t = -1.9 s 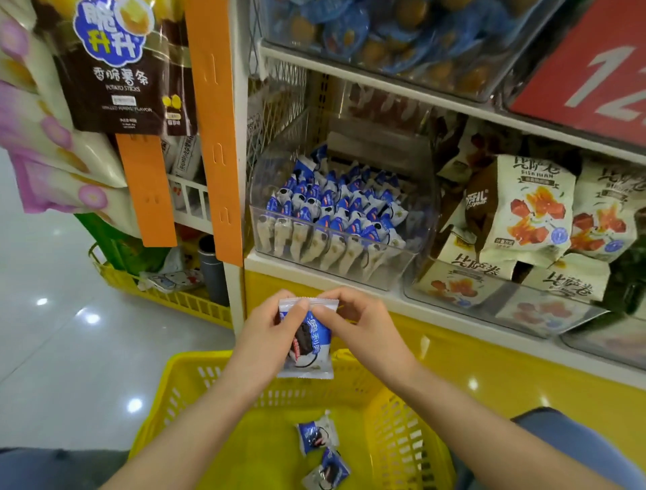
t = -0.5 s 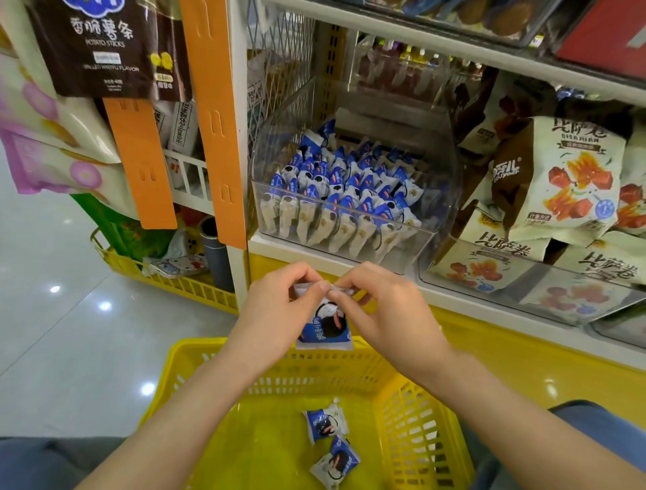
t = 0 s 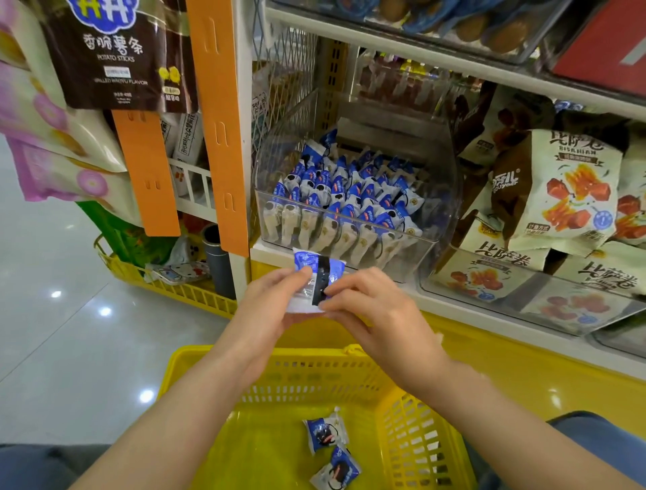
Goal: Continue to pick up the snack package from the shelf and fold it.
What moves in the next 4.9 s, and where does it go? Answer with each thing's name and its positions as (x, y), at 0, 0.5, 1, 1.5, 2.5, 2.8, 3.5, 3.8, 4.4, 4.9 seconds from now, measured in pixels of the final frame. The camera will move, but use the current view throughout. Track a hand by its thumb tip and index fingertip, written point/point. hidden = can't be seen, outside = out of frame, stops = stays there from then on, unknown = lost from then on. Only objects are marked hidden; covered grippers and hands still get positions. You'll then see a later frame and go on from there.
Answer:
blue and white cookie packet: (316, 282) (335, 292) (333, 301) (327, 312) (325, 301) (321, 293) (344, 211) (368, 137) (334, 144) hidden
left hand: (307, 265)/(323, 273) (323, 286)/(320, 260) (339, 302)/(334, 264) (322, 287)/(324, 267) (307, 283)/(325, 278) (321, 273)/(331, 270) (314, 187)/(324, 189) (316, 192)/(318, 204) (309, 198)/(311, 213) (309, 197)/(314, 213)
right hand: (327, 308)/(323, 302) (341, 280)/(334, 270) (344, 286)/(335, 287) (328, 300)/(324, 294) (311, 307)/(317, 268) (293, 341)/(314, 257) (338, 220)/(334, 210) (365, 131)/(370, 135) (335, 140)/(341, 147) (371, 129)/(374, 136)

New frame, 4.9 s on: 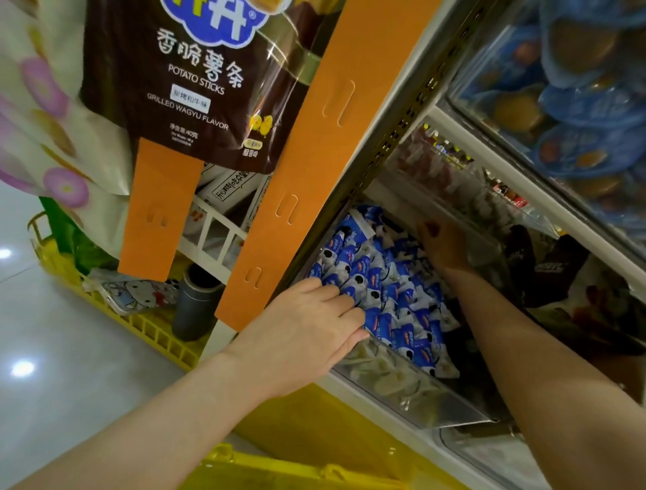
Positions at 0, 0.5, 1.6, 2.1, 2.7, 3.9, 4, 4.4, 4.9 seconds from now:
blue and white cookie packet: hidden (400, 236) outside outside outside (359, 427) (375, 444) (380, 485) outside
left hand: (375, 329)/(363, 334) (374, 328)/(365, 336) (366, 458)/(355, 487) (388, 465)/(378, 466) (363, 444)/(362, 472) (343, 426)/(360, 411) (359, 437)/(379, 427) (391, 484)/(391, 446) (361, 451)/(367, 426)
right hand: (420, 222)/(418, 227) (399, 232)/(400, 232) (367, 464)/(368, 477) (405, 462)/(403, 475) outside/(365, 442) (392, 478)/(388, 451) (403, 452)/(382, 431) (389, 464)/(377, 453) (379, 484)/outside

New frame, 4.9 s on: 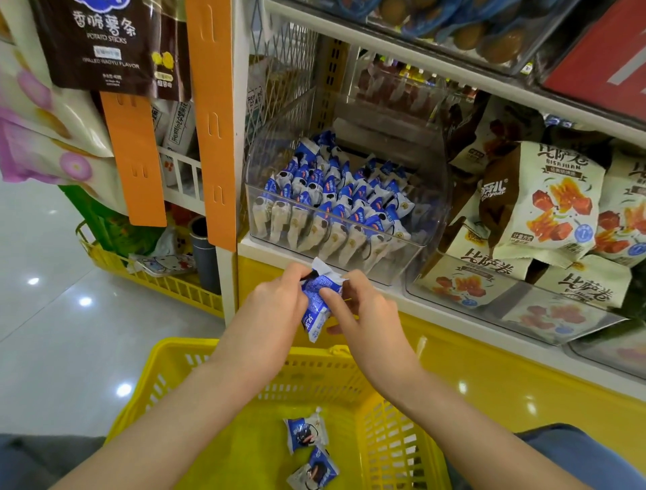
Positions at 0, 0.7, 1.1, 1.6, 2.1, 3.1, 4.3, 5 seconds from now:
blue and white cookie packet: (320, 299) (323, 289) (308, 278) (317, 238) (363, 136) hidden hidden hidden
blue and white cookie packet: hidden hidden hidden hidden hidden hidden (334, 153) (302, 312)
left hand: (304, 276)/(312, 265) (319, 283)/(323, 267) (301, 266)/(306, 257) (303, 208)/(317, 210) (307, 186)/(312, 196) (302, 197)/(300, 212) (297, 190)/(296, 162) (301, 266)/(292, 288)
right hand: (317, 289)/(326, 296) (313, 288)/(321, 264) (309, 291)/(330, 251) (321, 253)/(323, 233) (369, 134)/(366, 149) (351, 146)/(346, 156) (343, 135)/(346, 122) (312, 281)/(319, 292)

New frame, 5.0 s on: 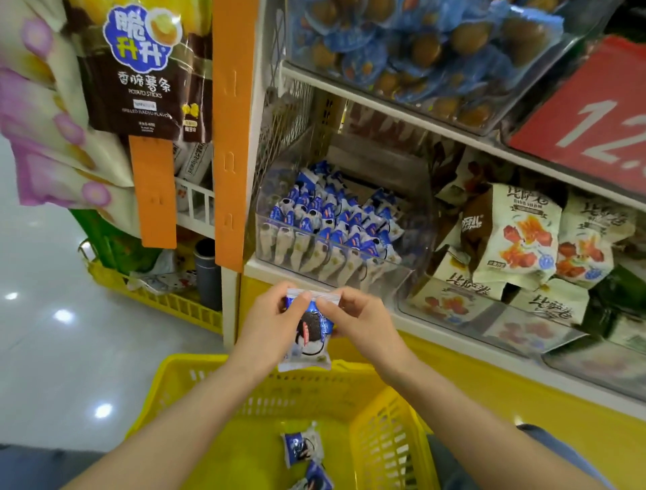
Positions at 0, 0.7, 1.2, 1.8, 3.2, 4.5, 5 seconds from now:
blue and white cookie packet: (308, 329) (337, 298) (316, 307) (322, 340) (328, 307) (321, 326) (308, 301)
left hand: (307, 288)/(300, 308) (333, 310)/(325, 301) (302, 285)/(305, 296) (321, 298)/(324, 309) (335, 318)/(327, 287) (317, 300)/(319, 302) (294, 275)/(313, 282)
right hand: (317, 301)/(322, 311) (358, 280)/(356, 287) (326, 335)/(332, 312) (323, 308)/(327, 315) (325, 306)/(324, 290) (311, 314)/(315, 301) (314, 308)/(312, 279)

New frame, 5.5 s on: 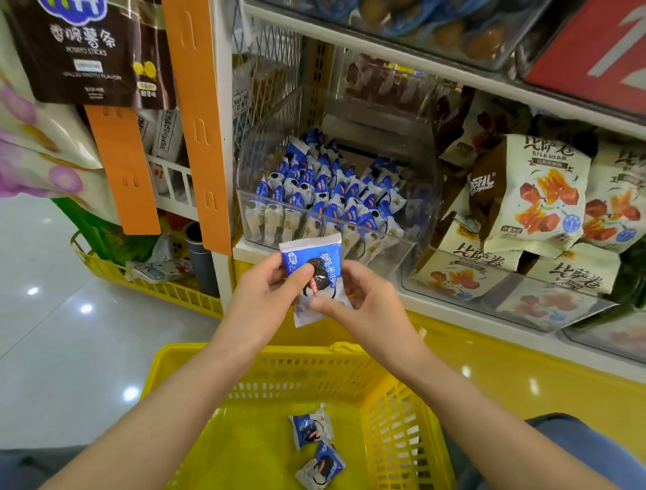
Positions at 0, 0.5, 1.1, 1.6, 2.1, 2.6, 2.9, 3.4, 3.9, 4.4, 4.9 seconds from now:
blue and white cookie packet: (316, 279) (353, 211) (367, 145) hidden hidden hidden hidden hidden hidden hidden hidden
blue and white cookie packet: hidden hidden hidden hidden hidden (366, 135) (345, 157) (316, 301) (318, 322) (320, 268) (315, 309)
left hand: (309, 263)/(315, 251) (299, 189)/(300, 170) (301, 202)/(297, 214) (302, 204)/(301, 211) (300, 201)/(300, 212) (300, 204)/(301, 212) (295, 190)/(305, 182) (306, 275)/(313, 272) (313, 278)/(319, 288) (306, 271)/(303, 264) (314, 277)/(320, 289)
right hand: (305, 297)/(314, 268) (356, 218)/(355, 203) (363, 142)/(370, 144) (349, 144)/(347, 158) (371, 152)/(380, 160) (371, 112)/(372, 116) (357, 127)/(355, 132) (327, 268)/(323, 280) (318, 283)/(320, 288) (351, 264)/(345, 269) (321, 278)/(319, 283)

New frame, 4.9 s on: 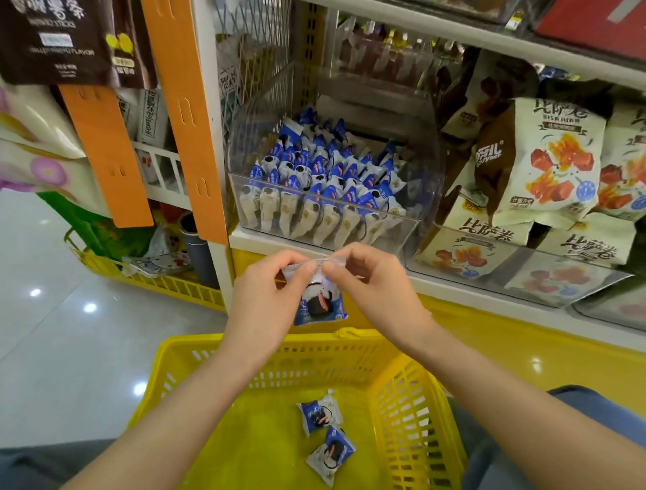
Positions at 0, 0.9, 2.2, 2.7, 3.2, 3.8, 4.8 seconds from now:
blue and white cookie packet: (316, 293) (310, 257) (310, 266) (316, 266) (367, 118) (369, 126) hidden
left hand: (314, 260)/(321, 272) (299, 248)/(314, 244) (296, 241)/(315, 238) (310, 245)/(315, 237) (298, 166)/(304, 168) (296, 186)/(292, 202) (293, 185)/(294, 202)
right hand: (322, 261)/(319, 266) (333, 252)/(328, 237) (310, 271)/(308, 237) (315, 277)/(310, 256) (365, 107)/(375, 106) (373, 118)/(375, 116) (386, 116)/(390, 116)

